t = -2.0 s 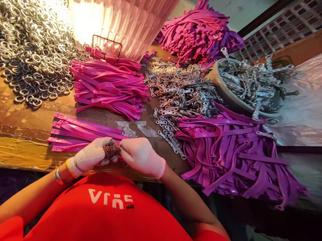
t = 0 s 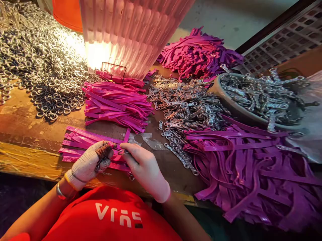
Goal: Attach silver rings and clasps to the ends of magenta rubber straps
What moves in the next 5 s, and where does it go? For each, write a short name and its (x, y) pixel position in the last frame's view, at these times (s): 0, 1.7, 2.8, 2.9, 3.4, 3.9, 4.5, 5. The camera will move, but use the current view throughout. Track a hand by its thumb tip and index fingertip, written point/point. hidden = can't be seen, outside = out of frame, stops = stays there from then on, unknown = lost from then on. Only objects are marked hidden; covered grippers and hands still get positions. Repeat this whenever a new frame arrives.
magenta rubber strap: (125, 139) (102, 153) hidden hidden hidden hidden hidden hidden
magenta rubber strap: hidden hidden hidden hidden hidden hidden (104, 100) (107, 109)
handful of silver rings: (101, 163) hidden (114, 168) (114, 169) hidden hidden hidden hidden
silver clasp with ring: (119, 149) (135, 160) hidden hidden hidden hidden hidden hidden
silver clasp with ring: hidden hidden (125, 158) (128, 158) (126, 159) (125, 158) (121, 147) (119, 148)
left hand: (112, 145)/(112, 151) (84, 139)/(93, 128) (126, 153)/(124, 161) (128, 156)/(124, 162) (124, 155)/(118, 165) (125, 157)/(121, 161) (119, 108)/(122, 107) unknown
right hand: (124, 153)/(119, 147) (130, 159)/(139, 157) (127, 156)/(123, 153) (128, 158)/(126, 158) (124, 162)/(125, 170) (122, 160)/(126, 168) (122, 148)/(120, 146) (121, 150)/(118, 147)

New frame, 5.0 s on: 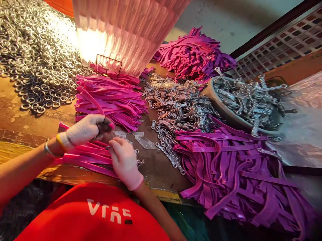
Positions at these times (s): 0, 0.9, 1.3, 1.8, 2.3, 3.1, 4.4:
magenta rubber strap: (98, 105) (105, 124) (107, 124) (107, 125) (94, 153) hidden hidden
silver clasp with ring: (109, 146) (112, 151) (111, 151) (111, 156) (125, 152) hidden hidden
silver clasp with ring: hidden hidden hidden hidden hidden (126, 146) (117, 154)
right hand: (110, 147)/(109, 145) (118, 154)/(115, 149) (116, 152)/(113, 147) (114, 158)/(116, 155) (124, 149)/(132, 147) (131, 144)/(126, 139) (114, 154)/(112, 157)

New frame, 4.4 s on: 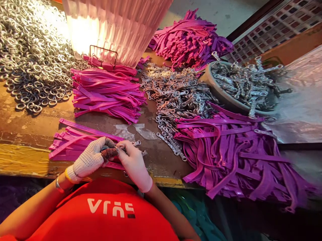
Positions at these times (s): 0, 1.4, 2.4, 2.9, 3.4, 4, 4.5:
magenta rubber strap: hidden (104, 93) (86, 136) (86, 142) (101, 152) hidden hidden
silver clasp with ring: (120, 148) (132, 135) (120, 149) (118, 158) (133, 160) hidden hidden
silver clasp with ring: hidden hidden hidden hidden hidden (151, 113) (116, 147)
left hand: (120, 149)/(115, 151) (130, 102)/(134, 102) (118, 152)/(116, 157) (114, 162)/(116, 165) unknown
right hand: (117, 148)/(115, 151) (134, 136)/(129, 134) (121, 151)/(120, 141) (121, 163)/(126, 161) (151, 130)/(150, 129) (152, 115)/(146, 113) (116, 148)/(110, 142)

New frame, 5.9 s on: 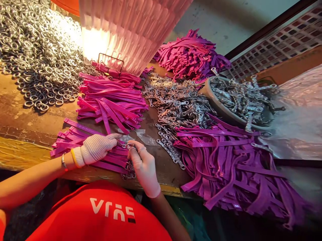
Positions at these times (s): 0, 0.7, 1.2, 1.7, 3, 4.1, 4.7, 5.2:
magenta rubber strap: (104, 116) (100, 125) (100, 126) (99, 151) hidden hidden hidden hidden
magenta rubber strap: hidden (115, 119) (115, 119) (115, 119) (115, 119) (113, 115) (104, 152) (109, 168)
handful of silver rings: hidden hidden hidden hidden (100, 172) (104, 150) (86, 138) hidden
silver clasp with ring: (129, 147) (118, 151) (115, 160) (134, 160) hidden hidden hidden hidden
silver clasp with ring: hidden hidden hidden hidden (110, 156) (120, 133) (115, 181) (115, 147)
right hand: (131, 148)/(127, 144) (122, 152)/(119, 148) (115, 162)/(119, 160) (139, 149)/(141, 147) (117, 160)/(111, 162) (122, 133)/(122, 135) (115, 179)/(115, 182) (116, 149)/(113, 149)

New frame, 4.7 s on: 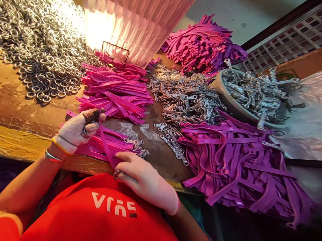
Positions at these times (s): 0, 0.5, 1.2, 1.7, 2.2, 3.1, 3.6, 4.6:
magenta rubber strap: (106, 145) (110, 161) (112, 163) (114, 166) (103, 147) hidden hidden hidden
handful of silver rings: (88, 130) hidden hidden hidden hidden (102, 157) (105, 154) hidden
silver clasp with ring: (117, 173) (117, 141) (120, 144) (119, 152) (137, 154) hidden hidden hidden
silver clasp with ring: hidden hidden hidden hidden hidden (112, 143) (118, 140) (128, 144)
left hand: (102, 113)/(104, 119) (116, 141)/(110, 149) (112, 146)/(116, 150) (104, 153)/(110, 158) unknown
right hand: (117, 172)/(117, 175) (118, 142)/(115, 142) (119, 147)/(118, 135) (118, 154)/(124, 154) (145, 134)/(145, 132) (115, 149)/(110, 142) (116, 149)/(110, 140) (123, 146)/(125, 153)

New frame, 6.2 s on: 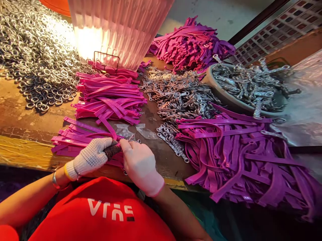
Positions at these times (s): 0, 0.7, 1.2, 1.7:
magenta rubber strap: (107, 123) (109, 126) (98, 148) hidden
silver clasp with ring: (121, 145) (117, 153) (129, 157) hidden
left hand: (117, 149)/(116, 154) (114, 154)/(114, 160) unknown
right hand: (125, 148)/(122, 145) (118, 155)/(122, 154) (121, 161)/(131, 160) (157, 133)/(159, 135)

